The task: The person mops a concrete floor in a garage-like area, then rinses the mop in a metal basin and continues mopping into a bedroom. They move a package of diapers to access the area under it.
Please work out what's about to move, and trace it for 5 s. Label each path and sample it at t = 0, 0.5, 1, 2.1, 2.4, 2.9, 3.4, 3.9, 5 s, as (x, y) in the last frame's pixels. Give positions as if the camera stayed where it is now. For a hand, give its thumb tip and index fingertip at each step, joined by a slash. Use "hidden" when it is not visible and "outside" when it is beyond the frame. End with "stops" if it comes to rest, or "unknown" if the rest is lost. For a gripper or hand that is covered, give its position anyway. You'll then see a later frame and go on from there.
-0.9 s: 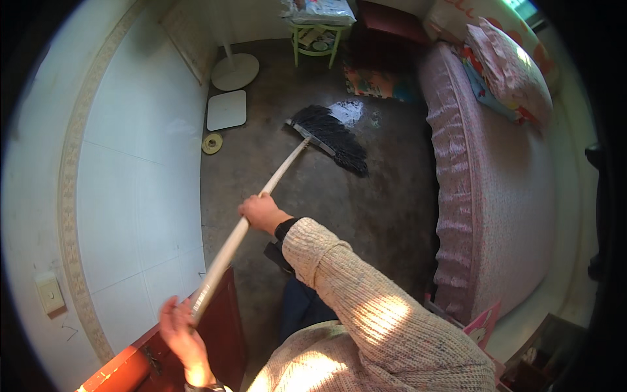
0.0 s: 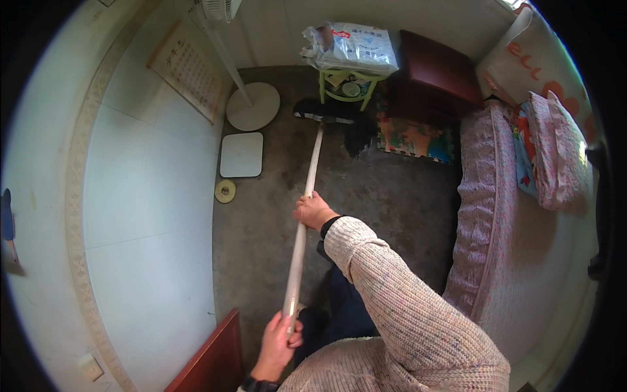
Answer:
black string mop with wooden handle: (312, 178) (258, 194) (274, 130) (278, 94) (268, 69) (292, 59) (281, 36) (268, 0) (330, 71)
white Huggies diaper package: (351, 48) (351, 48) (351, 48) (358, 57) (363, 69) (409, 144) (427, 108) stops
small green plastic table: (348, 82) (348, 82) (348, 82) (367, 68) (373, 81) (420, 143) (428, 144) stops
left hand: (284, 317)/(289, 314) (98, 313)/(104, 301) (128, 140)/(132, 140) (170, 30)/(177, 31) (194, 11)/(198, 14) outside/(236, 3) (233, 2)/(234, 4) outside (278, 87)/(284, 95)
right hand: (304, 221)/(300, 218) (226, 243)/(214, 233) (368, 105)/(366, 108) (372, 97)/(369, 96) (379, 112)/(376, 113) (427, 198)/(423, 197) (373, 176)/(368, 184) (269, 47)/(268, 45) (322, 104)/(322, 105)

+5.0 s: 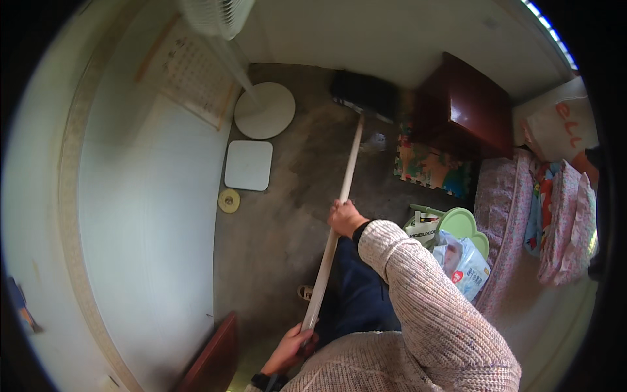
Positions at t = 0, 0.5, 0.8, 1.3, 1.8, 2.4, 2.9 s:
black string mop with wooden handle: (348, 181) (323, 245) (351, 160) (309, 131) (267, 117) (304, 149) (287, 257)
left hand: (311, 330)/(316, 324) outside (318, 315)/(320, 318) (275, 289)/(276, 277) (289, 262)/(290, 259) (285, 319)/(290, 310) outside
right hand: (338, 221)/(337, 217) (299, 331)/(299, 330) (341, 211)/(341, 210) (305, 166)/(293, 161) (269, 153)/(262, 154) (307, 191)/(301, 189) (293, 317)/(291, 314)

